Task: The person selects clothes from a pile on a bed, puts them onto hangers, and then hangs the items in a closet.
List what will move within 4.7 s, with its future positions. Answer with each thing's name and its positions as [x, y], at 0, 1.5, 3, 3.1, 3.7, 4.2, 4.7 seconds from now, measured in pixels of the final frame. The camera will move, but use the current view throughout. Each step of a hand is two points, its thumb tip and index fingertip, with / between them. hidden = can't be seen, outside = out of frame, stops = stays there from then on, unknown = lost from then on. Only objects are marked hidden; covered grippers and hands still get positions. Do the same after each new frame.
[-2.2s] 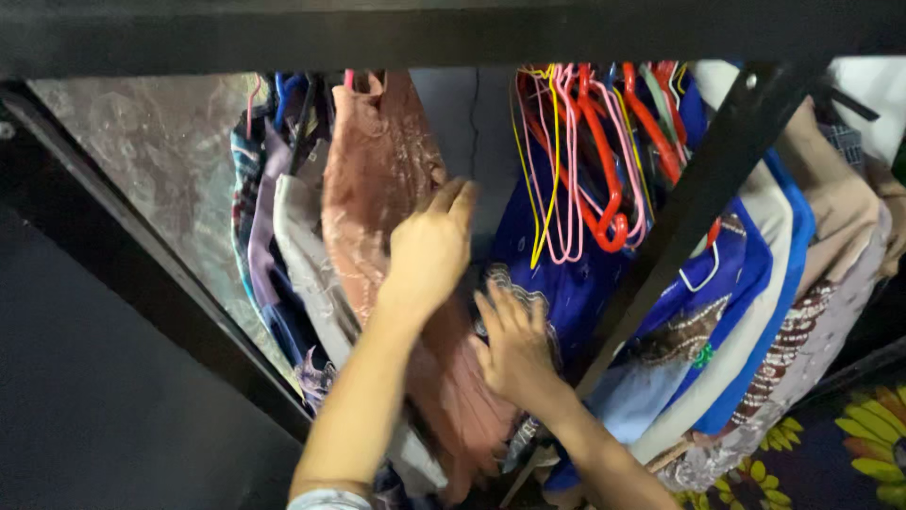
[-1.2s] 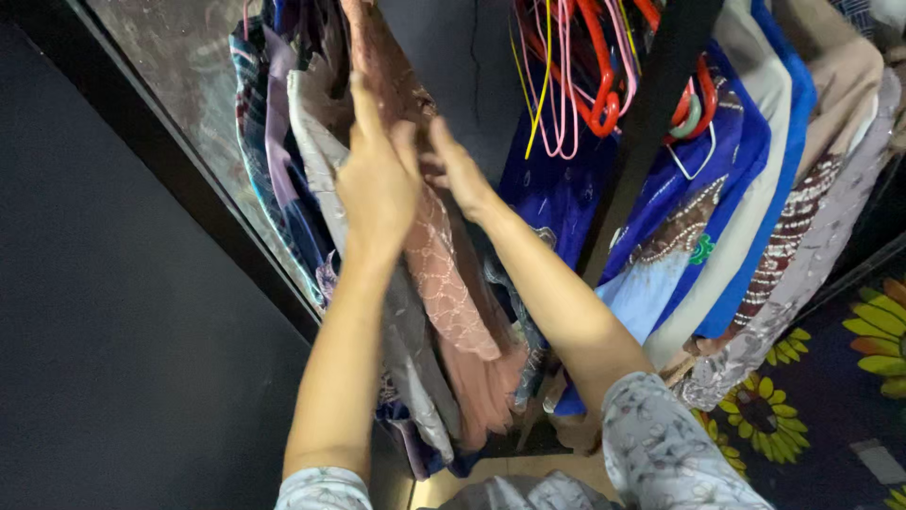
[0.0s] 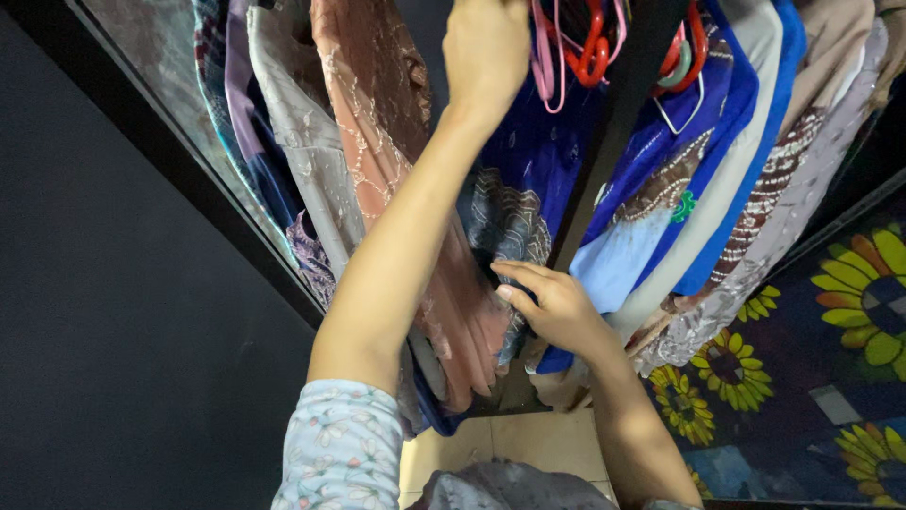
yellow wire hanger: hidden outside [419, 219] [420, 230] [443, 304] [433, 305] [515, 315]
pink wire hanger: [545, 60] [506, 10] [515, 8] stops
left hand: outside outside/[442, 4] [406, 213]/[390, 173] [390, 214]/[385, 183] [392, 302]/[403, 297] [407, 296]/[414, 293] [466, 372]/[502, 362]
right hand: [503, 292]/[497, 266] [524, 33]/[511, 30] [480, 225]/[503, 175] [477, 235]/[493, 188] [473, 300]/[439, 265] [479, 309]/[459, 298] [570, 274]/[545, 278]

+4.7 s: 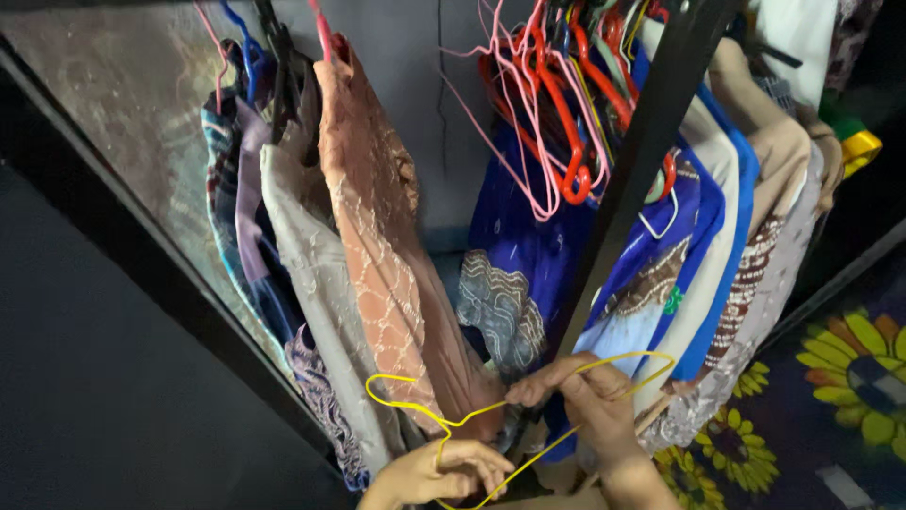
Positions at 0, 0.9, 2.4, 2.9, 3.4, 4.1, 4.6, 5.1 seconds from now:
yellow wire hanger: [517, 418] [667, 463] outside hidden hidden hidden hidden hidden
left hand: [470, 487]/[506, 470] [585, 488]/[601, 487] outside unknown
right hand: [571, 379]/[547, 383] outside/[884, 458] unknown

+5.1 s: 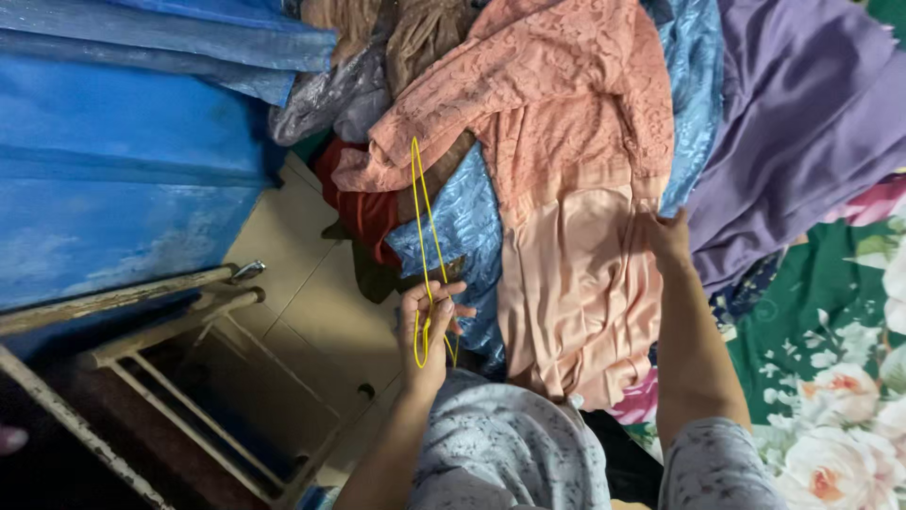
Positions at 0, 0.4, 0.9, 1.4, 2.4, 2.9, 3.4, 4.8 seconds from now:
yellow wire hanger: [428, 258] [470, 255] outside outside hidden hidden hidden hidden
pink lace and satin dress: [573, 191] [534, 208] [584, 471] outside hidden hidden hidden hidden
left hand: [445, 302]/[438, 288] [511, 287]/[492, 288] outside outside unknown
right hand: [640, 209]/[665, 204] [521, 402]/[515, 386] [624, 399]/[590, 394] outside unknown

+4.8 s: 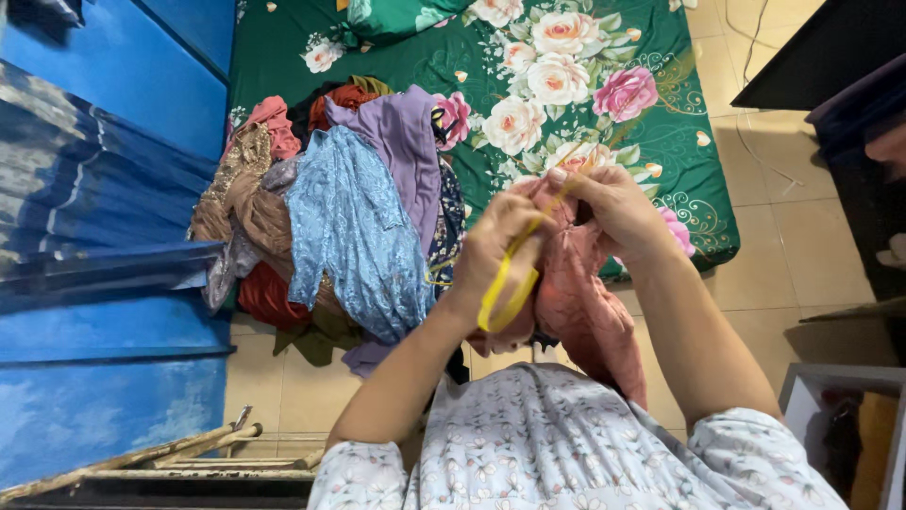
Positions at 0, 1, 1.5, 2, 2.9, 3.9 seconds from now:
yellow wire hanger: [510, 262] [507, 221] [496, 226] [468, 130] [495, 241] [804, 212]
pink lace and satin dress: [573, 283] [576, 243] [580, 243] [531, 227] [476, 265] [870, 279]
left hand: [549, 230]/[551, 222] [546, 235]/[536, 220] [523, 189]/[524, 171] [461, 181]/[462, 168] [509, 245]/[510, 231] [696, 267]/[689, 213]
right hand: [557, 170]/[550, 195] [591, 150]/[593, 163] [587, 181]/[585, 174] [642, 169]/[643, 164] [492, 238]/[504, 232] outside

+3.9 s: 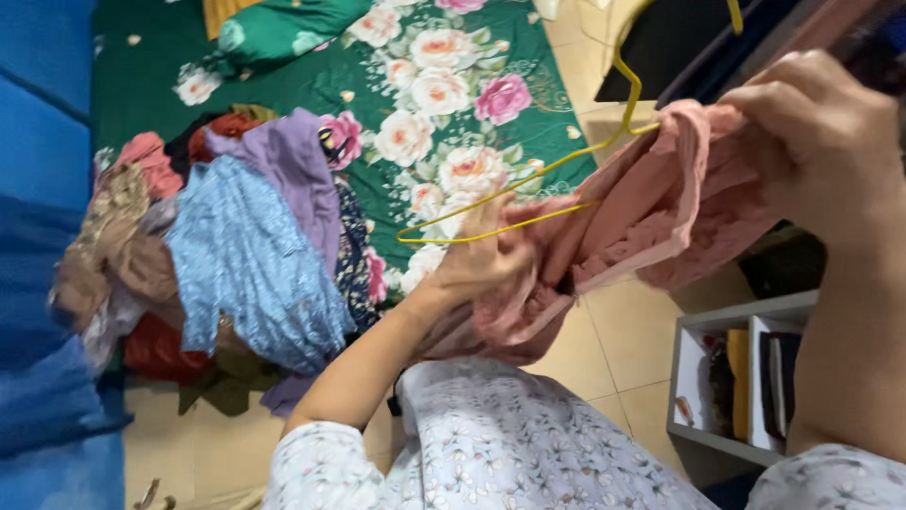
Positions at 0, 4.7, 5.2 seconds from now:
pink lace and satin dress: [623, 234] outside outside
right hand: [747, 123]/[731, 103] outside outside

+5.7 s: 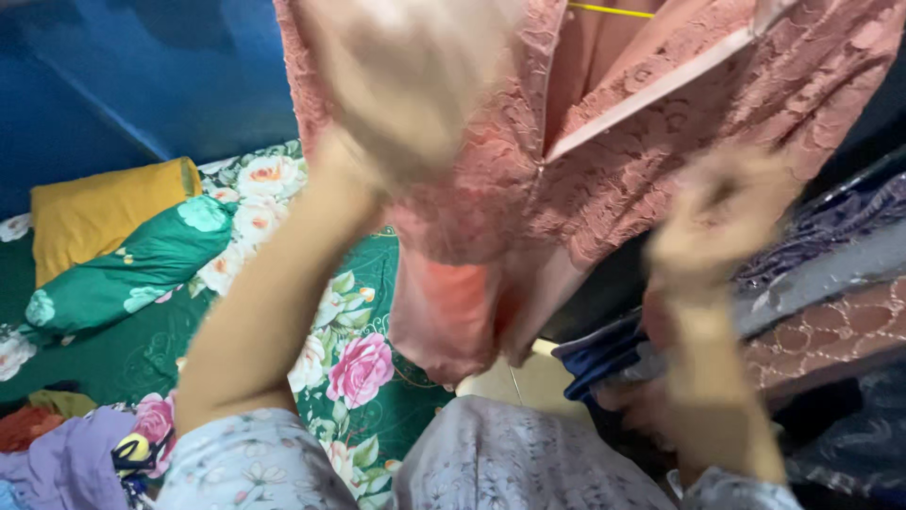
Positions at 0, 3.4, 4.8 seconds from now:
yellow wire hanger: [609, 10] hidden outside
pink lace and satin dress: [531, 184] [586, 162] outside
left hand: [496, 135]/[512, 94] outside outside
right hand: [691, 162]/[703, 158] outside outside

